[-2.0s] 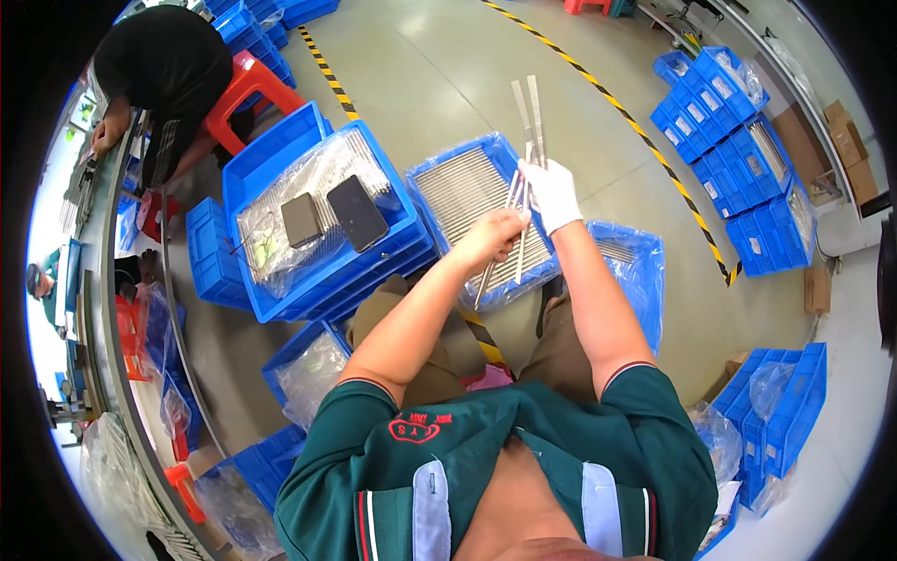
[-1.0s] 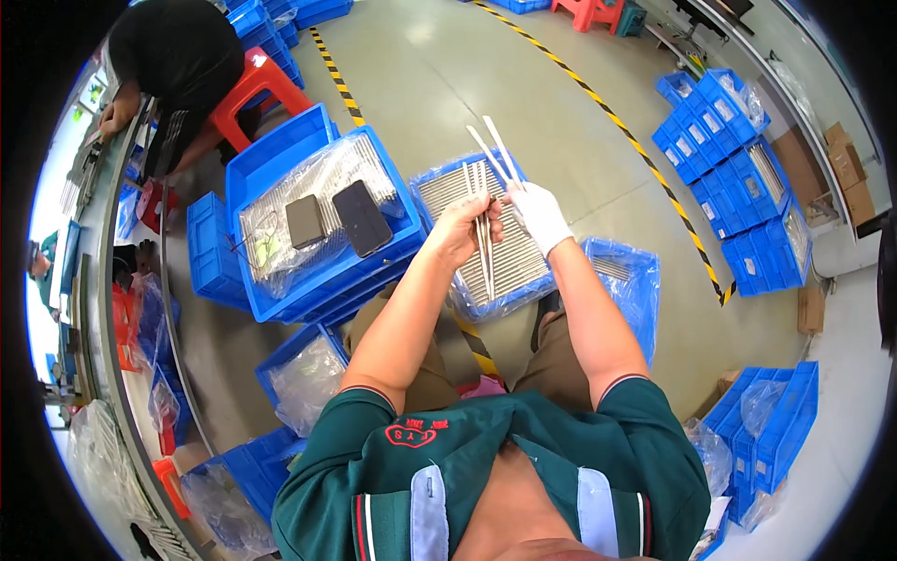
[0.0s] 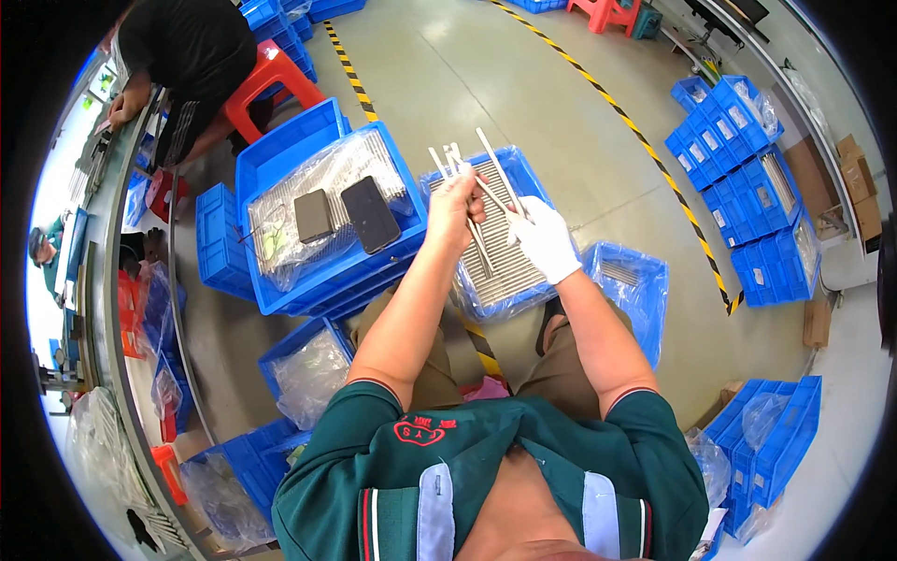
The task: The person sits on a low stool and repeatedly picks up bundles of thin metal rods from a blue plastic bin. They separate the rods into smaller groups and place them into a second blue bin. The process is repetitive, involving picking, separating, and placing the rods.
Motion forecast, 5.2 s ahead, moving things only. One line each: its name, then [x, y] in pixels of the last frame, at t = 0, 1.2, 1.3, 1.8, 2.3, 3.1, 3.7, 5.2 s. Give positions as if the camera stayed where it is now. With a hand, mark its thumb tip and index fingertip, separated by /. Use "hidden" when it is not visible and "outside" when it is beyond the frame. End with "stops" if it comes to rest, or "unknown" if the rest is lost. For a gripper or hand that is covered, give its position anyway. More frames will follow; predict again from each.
bundle of thin metal rods: [476, 208] [526, 230] [538, 248] [507, 236] [456, 202] [480, 214] [472, 209] [505, 234]
left hand: [469, 170]/[480, 180] [541, 227]/[537, 240] [551, 251]/[541, 264] [505, 205]/[514, 226] [437, 160]/[454, 170] [478, 177]/[492, 185] [473, 178]/[482, 190] [504, 198]/[515, 213]
right hand: [512, 216]/[509, 211] [541, 177]/[541, 185] [582, 162]/[577, 173] [511, 200]/[513, 210] [523, 209]/[509, 204] [511, 220]/[505, 203] [509, 212]/[506, 191] [534, 194]/[533, 208]

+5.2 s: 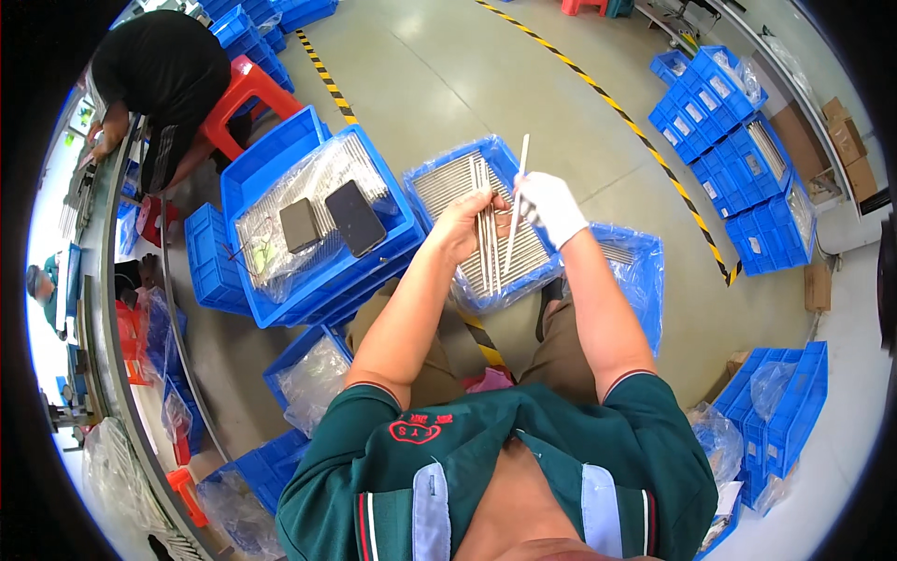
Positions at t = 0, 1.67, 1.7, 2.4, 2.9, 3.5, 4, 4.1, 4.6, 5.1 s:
bundle of thin metal rods: [491, 224] [505, 206] [499, 206] [465, 217] hidden hidden hidden hidden hidden hidden
bundle of thin metal rods: [615, 252] [615, 252] [615, 252] [615, 252] [615, 252] [615, 252] [601, 253] [599, 252] [597, 263] [627, 289]
left hand: [486, 188]/[499, 202] [532, 279]/[528, 278] [545, 303]/[539, 297] [531, 296]/[521, 295] [532, 291]/[526, 293] [526, 294]/[520, 298] [520, 292]/[516, 298] [519, 293]/[514, 298] [514, 290]/[510, 298] [521, 287]/[517, 293]
right hand: [517, 181]/[517, 195] [531, 204]/[534, 206] [527, 203]/[530, 206] [481, 222]/[477, 204] [466, 219]/[467, 215] [644, 264]/[646, 259] [621, 259]/[621, 256] [618, 260]/[617, 259] [612, 272]/[610, 273] [637, 293]/[635, 300]

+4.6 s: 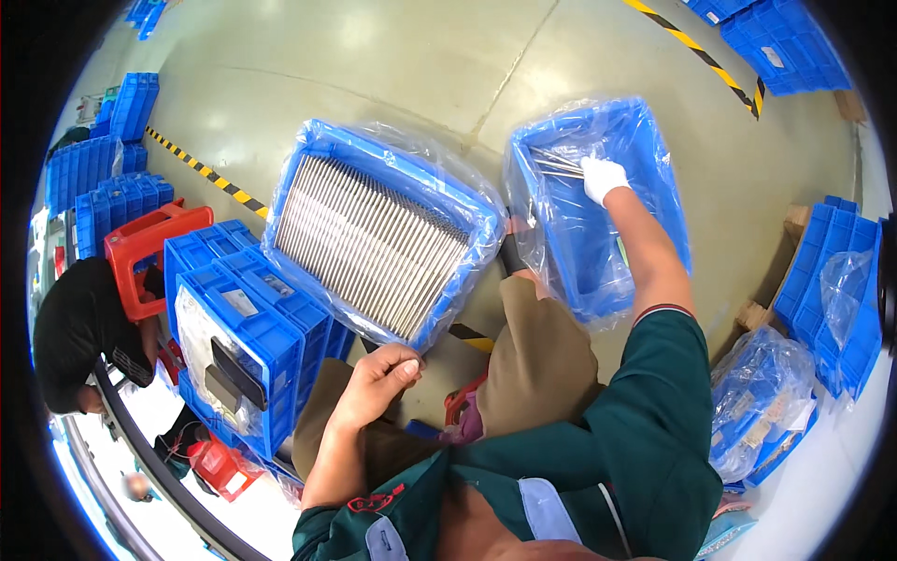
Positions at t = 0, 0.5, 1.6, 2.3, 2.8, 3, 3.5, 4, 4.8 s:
bundle of thin metal rods: [563, 165] [618, 195] [598, 150] [609, 169] [297, 222] [247, 258] [234, 279] [243, 286] [261, 218]
left hand: [415, 366]/[420, 368] [408, 382]/[413, 381] [394, 401]/[399, 395] [333, 385]/[355, 383] [198, 353]/[221, 344] [183, 367]/[199, 356] [212, 366]/[230, 351] [225, 377]/[239, 363] [245, 367]/[266, 360]
right hand: [590, 170]/[588, 169] [636, 194]/[638, 201] [619, 163]/[622, 161] [613, 192]/[629, 200] [334, 306]/[365, 305] [281, 336]/[302, 319] [262, 344]/[278, 327] [274, 364]/[285, 340] [268, 285]/[283, 272]

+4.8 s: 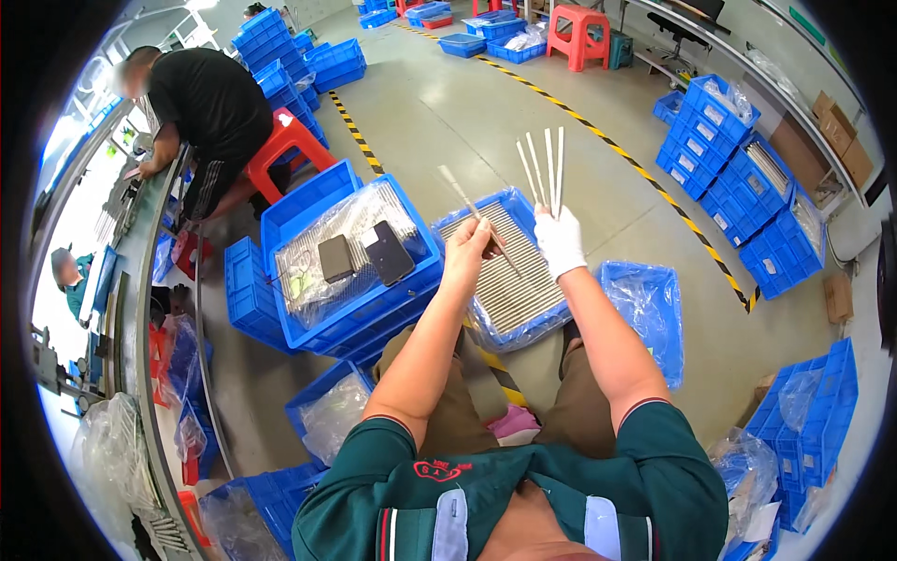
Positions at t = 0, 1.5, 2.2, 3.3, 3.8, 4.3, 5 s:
bundle of thin metal rods: [540, 189] [495, 216] [504, 215] [523, 225] [547, 210] [514, 226] [488, 224]
left hand: [489, 223]/[499, 232] [434, 201]/[450, 211] [491, 223]/[502, 232] [533, 260]/[530, 276] [535, 266]/[535, 283] [510, 248]/[519, 268] [434, 204]/[451, 212]
right hand: [536, 207]/[536, 212] [513, 244]/[513, 247] [514, 240]/[520, 241] [519, 221]/[521, 225] [543, 197]/[539, 203] [509, 231]/[509, 236] [519, 239]/[518, 244]

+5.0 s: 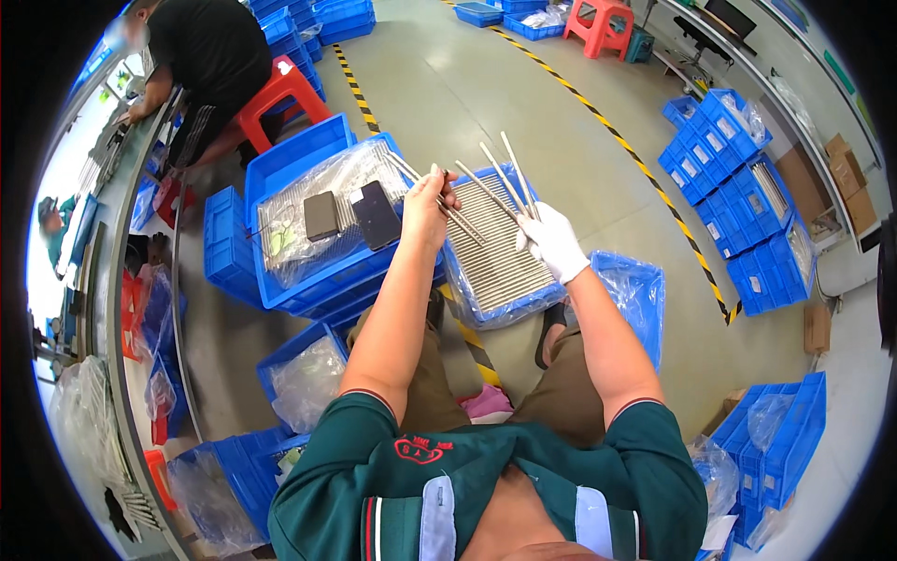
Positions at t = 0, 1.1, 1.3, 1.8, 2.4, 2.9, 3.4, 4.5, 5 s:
bundle of thin metal rods: [491, 196] [504, 198] [525, 208] [538, 222] [481, 207] [477, 211] [498, 214] [511, 235] [477, 213]
left hand: [437, 167]/[453, 178] [507, 203]/[511, 215] [527, 230]/[527, 240] [514, 217]/[521, 233] [471, 183]/[482, 193] [469, 177]/[482, 186] [509, 202]/[513, 213] [516, 213]/[528, 227] [471, 179]/[481, 190]
right hand: [521, 216]/[520, 222] [522, 207]/[531, 208] [529, 195]/[527, 200] [557, 190]/[555, 201] [530, 205]/[523, 216] [514, 224]/[510, 221] [517, 215]/[514, 202] [535, 192]/[533, 205] [527, 209]/[517, 202]

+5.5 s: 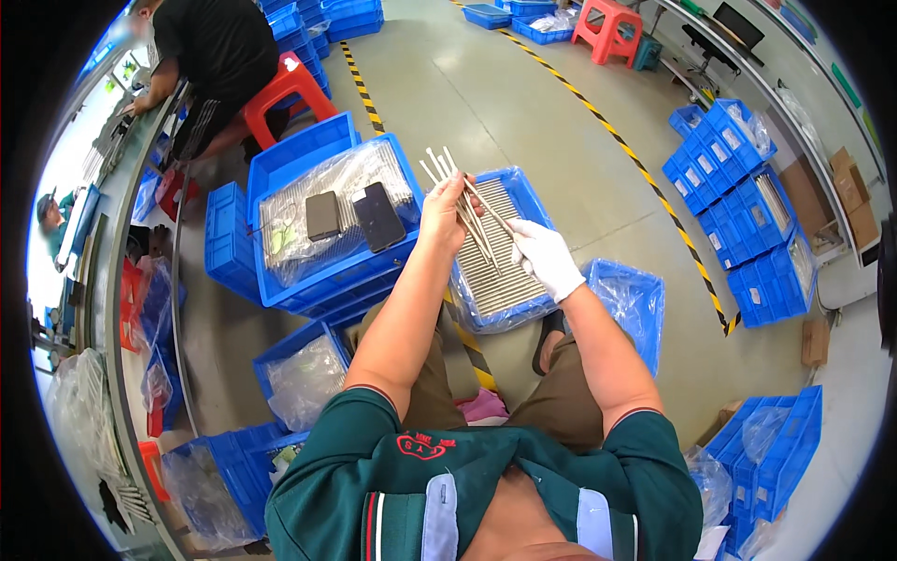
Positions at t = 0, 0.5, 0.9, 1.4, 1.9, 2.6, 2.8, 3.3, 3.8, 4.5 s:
bundle of thin metal rods: [468, 210] [493, 225] [502, 227] [534, 269] [517, 246] [540, 231] [559, 222] [505, 225] [470, 230] [464, 220]
left hand: [456, 171]/[470, 181] [499, 195]/[508, 204] [514, 205]/[521, 218] [555, 257]/[550, 273] [521, 217]/[530, 227] [560, 238]/[560, 251] [565, 246]/[555, 246] [575, 313]/[565, 304] [559, 310]/[552, 299] [552, 304]/[542, 296]
right hand: [517, 239]/[505, 227] [519, 226]/[520, 201] [522, 213]/[519, 202] [584, 177]/[578, 191] [529, 208]/[530, 216] [537, 270]/[540, 287] [552, 252]/[551, 256] [520, 234]/[537, 237] [483, 223]/[496, 223] [480, 215]/[476, 215]

